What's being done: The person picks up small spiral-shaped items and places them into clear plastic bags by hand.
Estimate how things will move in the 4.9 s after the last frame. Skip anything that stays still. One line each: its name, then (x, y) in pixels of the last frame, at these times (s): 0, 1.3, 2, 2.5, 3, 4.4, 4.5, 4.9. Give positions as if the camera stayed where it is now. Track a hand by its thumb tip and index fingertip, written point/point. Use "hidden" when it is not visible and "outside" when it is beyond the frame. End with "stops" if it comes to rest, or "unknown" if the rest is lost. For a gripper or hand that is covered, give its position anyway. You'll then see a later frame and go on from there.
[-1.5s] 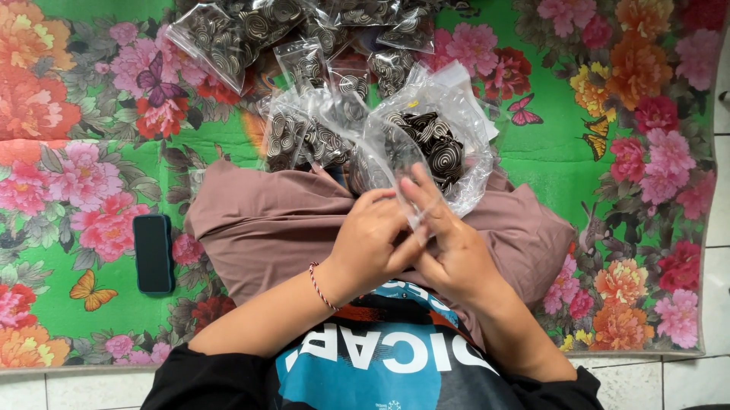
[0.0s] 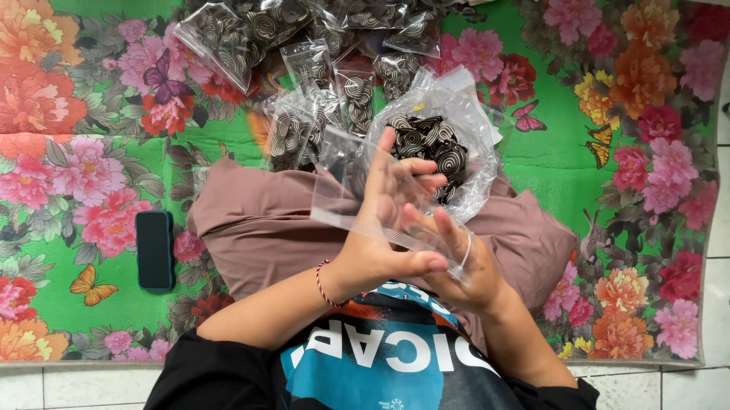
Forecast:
empty clear zip bag: (382, 199) (433, 214) (368, 196) (351, 184) (379, 219) (474, 190) (473, 194) (471, 198)
left hand: (437, 262)/(387, 134) (365, 198)/(380, 195) (423, 292)/(380, 129) (420, 222)/(389, 133) (451, 285)/(416, 142) (458, 254)/(449, 228) (458, 256)/(448, 230) (451, 252)/(443, 232)
right hand: (423, 264)/(441, 213) (495, 250)/(489, 198) (425, 276)/(410, 242) (408, 280)/(414, 240) (463, 221)/(467, 223) (472, 239)/(467, 227) (467, 245)/(465, 232) (461, 245)/(462, 237)

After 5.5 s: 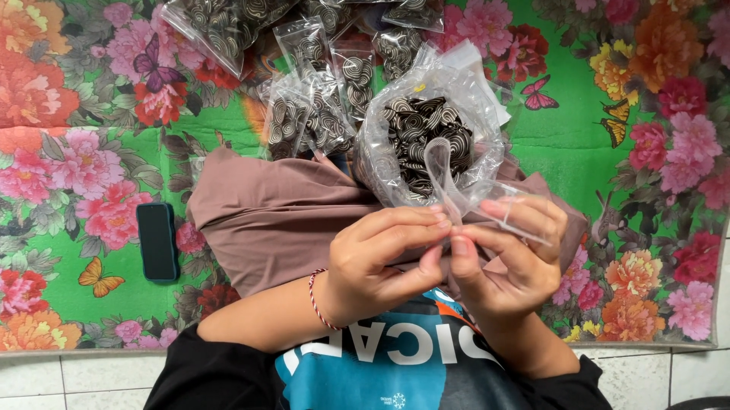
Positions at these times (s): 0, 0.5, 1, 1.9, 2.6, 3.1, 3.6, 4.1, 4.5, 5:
empty clear zip bag: (468, 199) (447, 188) (445, 187) (446, 169) (449, 156) (448, 154) (439, 139) (427, 149) (417, 184) (405, 171)
left hand: (443, 248)/(444, 232) (436, 222)/(421, 225) (434, 230)/(413, 232) (422, 205)/(419, 206) (417, 208)/(419, 198) (418, 185)/(438, 178) (391, 134)/(386, 134) (359, 142)/(356, 132) (374, 160)/(349, 151) (343, 154)/(330, 157)
right hand: (460, 234)/(460, 231) (446, 219)/(450, 219) (451, 212)/(457, 217) (425, 211)/(432, 213) (428, 202)/(433, 199) (441, 186)/(447, 190) (428, 182)/(442, 181) (486, 178)/(524, 168) (477, 196)/(492, 188) (456, 195)/(474, 209)

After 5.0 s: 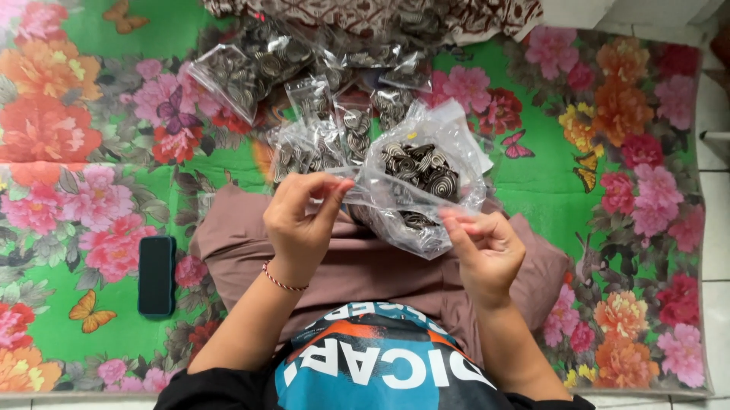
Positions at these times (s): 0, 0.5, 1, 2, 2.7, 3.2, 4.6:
empty clear zip bag: (401, 199) (400, 224) (416, 227) (411, 222) (407, 212) (395, 211) (394, 151)
left hand: (350, 183)/(339, 186) (361, 203)/(352, 205) (366, 212)/(357, 212) (371, 193)/(365, 189) (346, 174)/(345, 166) (345, 177)/(336, 165) (334, 120)/(333, 108)
right hand: (445, 222)/(461, 234) (432, 242)/(443, 236) (461, 243)/(458, 237) (447, 251)/(428, 241) (455, 272)/(437, 241) (447, 291)/(432, 250) (426, 233)/(414, 180)

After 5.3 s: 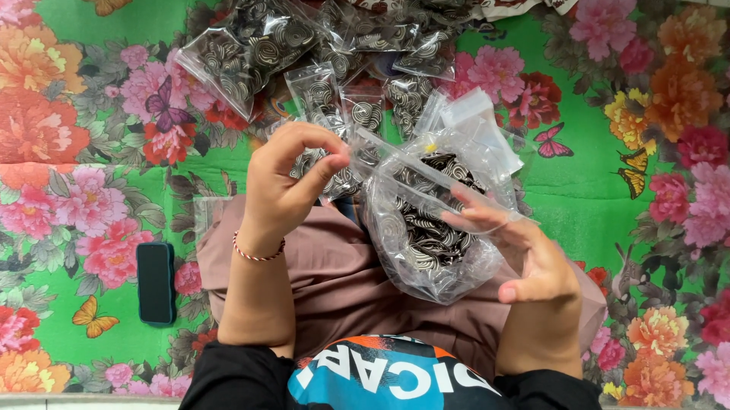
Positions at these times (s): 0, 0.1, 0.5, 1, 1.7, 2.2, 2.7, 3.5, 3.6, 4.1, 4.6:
empty clear zip bag: (420, 184) (425, 183) (419, 175) (376, 180) (426, 183) (425, 197) (426, 190) (419, 188) (415, 188) (392, 235) (391, 213)
left hand: (345, 157)/(340, 156) (348, 162)/(340, 156) (350, 146)/(345, 146) (414, 195)/(394, 118) (329, 141)/(340, 117) (337, 167)/(346, 176) (369, 169)/(360, 158) (346, 162)/(347, 164) (347, 190)/(340, 157) (450, 314)/(497, 209) (418, 265)/(403, 174)
right hand: (502, 302)/(464, 211) (514, 306)/(469, 207) (503, 307)/(457, 205) (411, 297)/(408, 234) (484, 305)/(473, 228) (514, 315)/(489, 218) (493, 304)/(472, 214) (465, 301)/(454, 234) (461, 299)/(451, 241) (445, 322)/(432, 277) (533, 198)/(529, 192)

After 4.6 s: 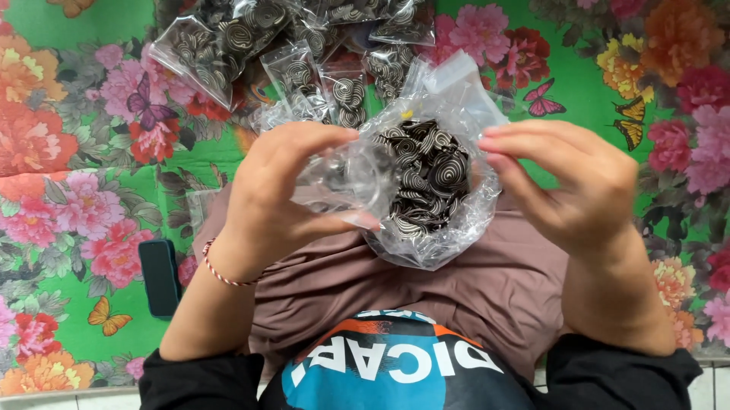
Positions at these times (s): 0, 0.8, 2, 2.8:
empty clear zip bag: (342, 180) (310, 185) (323, 189) (349, 187)
left hand: (376, 230)/(348, 138) (341, 245)/(308, 144) (351, 236)/(319, 148) (379, 231)/(349, 148)
right hand: (489, 151)/(484, 146) (434, 151)/(429, 150) (384, 192)/(392, 176) (387, 173)/(394, 169)

